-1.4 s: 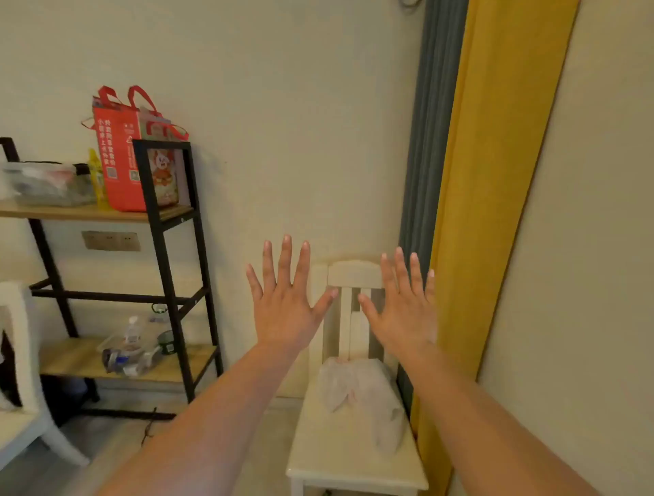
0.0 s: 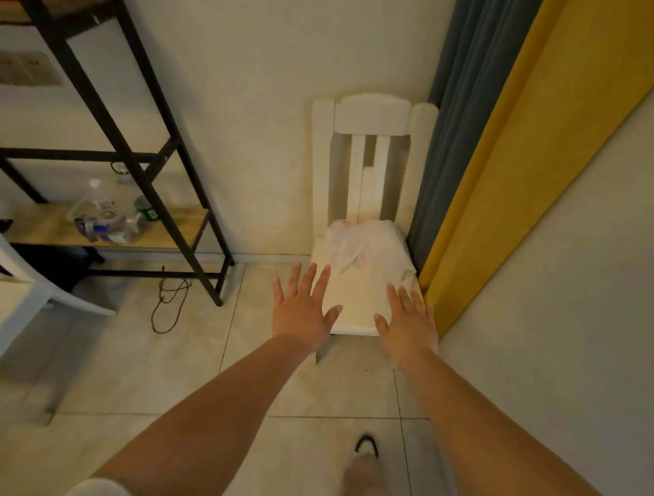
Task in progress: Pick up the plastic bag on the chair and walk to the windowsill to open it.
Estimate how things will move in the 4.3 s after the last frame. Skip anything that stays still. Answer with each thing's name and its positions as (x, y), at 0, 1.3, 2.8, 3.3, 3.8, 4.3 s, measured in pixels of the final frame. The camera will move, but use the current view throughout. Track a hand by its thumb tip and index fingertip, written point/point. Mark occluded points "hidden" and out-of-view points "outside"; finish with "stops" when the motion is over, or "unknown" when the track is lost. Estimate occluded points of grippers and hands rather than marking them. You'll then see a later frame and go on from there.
white plastic bag: (370, 251) (370, 251) (358, 250) (363, 272) (368, 371) outside
left hand: (339, 299)/(324, 260) (338, 231)/(340, 217) (309, 204)/(316, 199) (346, 212)/(354, 212) (403, 291)/(403, 283) outside
right hand: (377, 309)/(391, 279) (368, 236)/(373, 229) (387, 203)/(389, 203) (404, 223)/(407, 215) (451, 354)/(459, 353) outside

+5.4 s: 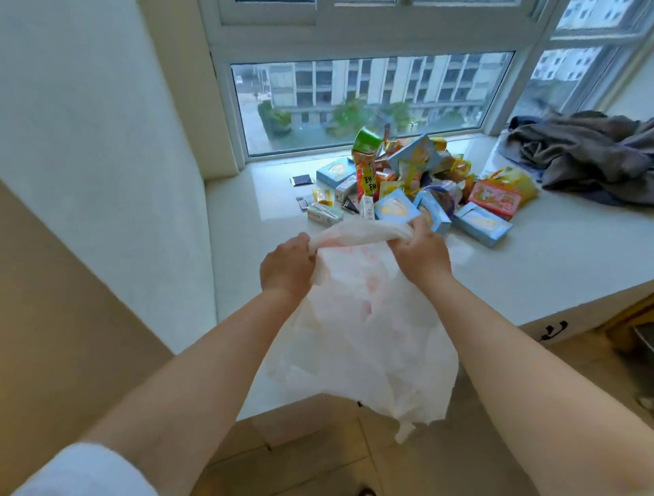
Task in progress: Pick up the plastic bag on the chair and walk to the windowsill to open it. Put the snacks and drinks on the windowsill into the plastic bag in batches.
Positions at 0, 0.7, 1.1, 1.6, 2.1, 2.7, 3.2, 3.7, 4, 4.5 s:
white plastic bag: (363, 322) (350, 328) (325, 349) stops
small yellow snack packet and white tea sachet: (315, 199) (315, 199) (315, 199) (315, 199) (319, 197) (341, 203) (362, 188) (383, 166) (393, 180) (391, 199)
dark purple biscuit packet with sachets: hidden (350, 204) (350, 204) (350, 204) (350, 206) (366, 197) (396, 192) (401, 205) (414, 195) (413, 203)
left hand: (307, 245)/(304, 249) (321, 229)/(312, 203) (349, 221)/(332, 202) (332, 192)/(325, 189) (327, 202)/(309, 194) (342, 206)/(334, 205) (367, 189)/(362, 186) (388, 167)/(379, 168) (394, 182)/(390, 188) (398, 200)/(393, 201)
right hand: (390, 232)/(403, 230) (364, 223)/(375, 202) (358, 209)/(362, 209) (352, 199)/(353, 197) (348, 207)/(358, 201) (366, 200)/(365, 199) (394, 192)/(398, 191) (407, 205)/(398, 192) (419, 194)/(415, 195) (417, 200)/(409, 199)

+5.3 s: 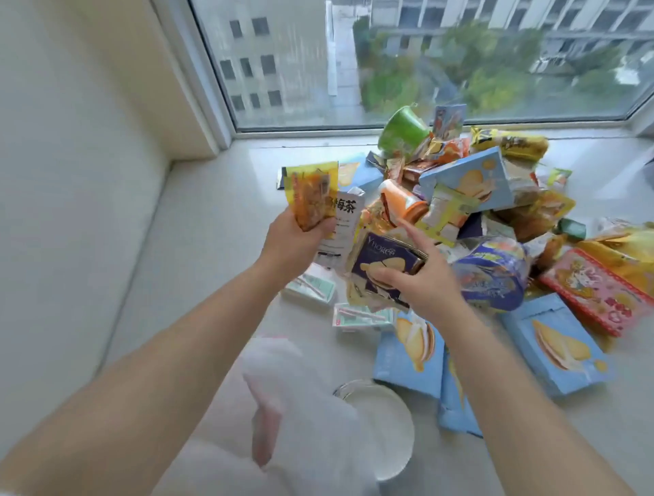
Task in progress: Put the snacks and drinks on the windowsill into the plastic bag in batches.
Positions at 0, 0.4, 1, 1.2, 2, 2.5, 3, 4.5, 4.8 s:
white plastic bag: (276, 424) (276, 424) (304, 413) (299, 423) (287, 403) stops
small yellow snack packet and white tea sachet: (322, 205) (157, 321) (213, 421) (232, 386) (297, 393) stops
dark purple biscuit packet with sachets: (386, 266) (252, 410) (291, 359) (274, 366) (290, 426) stops
dark purple packet with gold ends: (292, 181) (292, 181) (292, 181) (292, 181) (292, 181) (292, 181) (294, 179) (405, 141) (420, 166)
orange snack packet: (452, 151) (452, 151) (452, 151) (452, 151) (452, 151) (452, 151) (452, 151) (452, 151) (436, 153)
yellow snack pouch: hidden hidden hidden hidden hidden hidden hidden (434, 171) (471, 195)
left hand: (328, 219)/(322, 207) (163, 341)/(155, 336) (177, 430)/(181, 420) (202, 409)/(194, 404) (259, 263)/(261, 247) (292, 197)/(292, 190) (294, 186)/(280, 176) (407, 138)/(399, 138) (423, 160)/(417, 165)
right hand: (368, 274)/(386, 222) (239, 421)/(246, 389) (299, 365)/(302, 347) (278, 378)/(281, 363) (304, 266)/(307, 268) (343, 198)/(342, 194) (340, 191)/(346, 188) (443, 158)/(451, 156) (466, 172)/(477, 173)

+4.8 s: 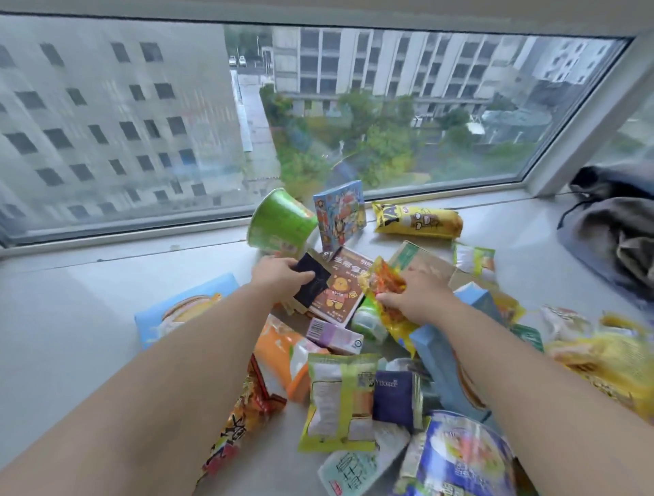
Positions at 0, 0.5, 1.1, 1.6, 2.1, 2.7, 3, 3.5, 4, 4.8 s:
dark purple packet with gold ends: (310, 279) (302, 291) outside hidden hidden hidden hidden hidden hidden hidden
orange snack packet: (283, 278) (295, 266) hidden hidden outside outside outside outside hidden hidden
yellow snack pouch: (390, 297) (396, 301) outside hidden outside outside outside stops
lime green snack packet: (340, 401) (340, 401) (340, 401) (340, 401) (340, 401) (340, 401) (340, 401) (340, 401) (340, 401) (350, 417)
dark purple packet with gold ends: (396, 398) (396, 398) (396, 398) (396, 398) (396, 398) (396, 398) (396, 398) (396, 398) (396, 398) (380, 399)
left hand: (314, 270)/(306, 275) (308, 289)/(298, 278) outside unknown
right hand: (375, 292)/(392, 285) (405, 306)/(412, 293) outside unknown

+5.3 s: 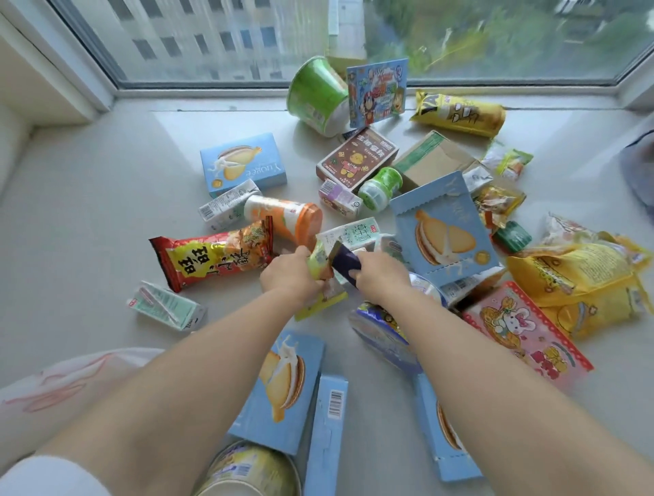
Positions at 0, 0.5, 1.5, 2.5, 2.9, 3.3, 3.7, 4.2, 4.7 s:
lime green snack packet: (321, 276) (365, 236) (464, 346) (453, 360) (443, 366) (491, 307) (507, 313) (515, 322) (527, 303)
dark purple packet with gold ends: (345, 262) (508, 296) (475, 287) (524, 404) (493, 409) (573, 323) (587, 224) (528, 275) (560, 284)
large yellow snack bag: (579, 281) (579, 281) (579, 281) (579, 281) (579, 281) (579, 281) (549, 297) (608, 303) (608, 303)
left hand: (325, 276)/(304, 256) (392, 258)/(356, 243) (479, 344)/(447, 315) (471, 366)/(433, 331) (462, 372)/(423, 341) (507, 322)/(475, 298) (525, 313)/(491, 300) (534, 316)/(496, 293) (561, 296)/(497, 274)
right hand: (353, 265)/(358, 261) (516, 303)/(513, 302) (486, 286)/(482, 280) (543, 414)/(540, 407) (513, 425)/(504, 401) (587, 325)/(582, 314) (596, 221)/(589, 220) (543, 279)/(541, 275) (569, 285)/(579, 270)

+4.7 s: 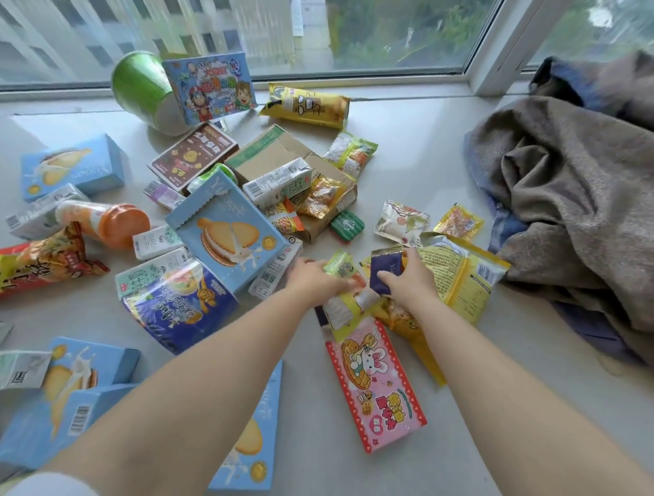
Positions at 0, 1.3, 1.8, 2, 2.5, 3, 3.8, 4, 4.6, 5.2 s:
lime green snack packet: (347, 291) outside outside outside outside outside outside outside hidden hidden
dark purple packet with gold ends: (386, 270) outside outside outside hidden hidden hidden hidden hidden hidden
left hand: (364, 282)/(327, 265) outside outside outside outside outside outside outside (300, 259)/(293, 241) (285, 229)/(268, 201)
right hand: (380, 271)/(397, 255) outside outside outside outside outside outside outside/(8, 425) (369, 267)/(359, 268) (331, 203)/(313, 190)

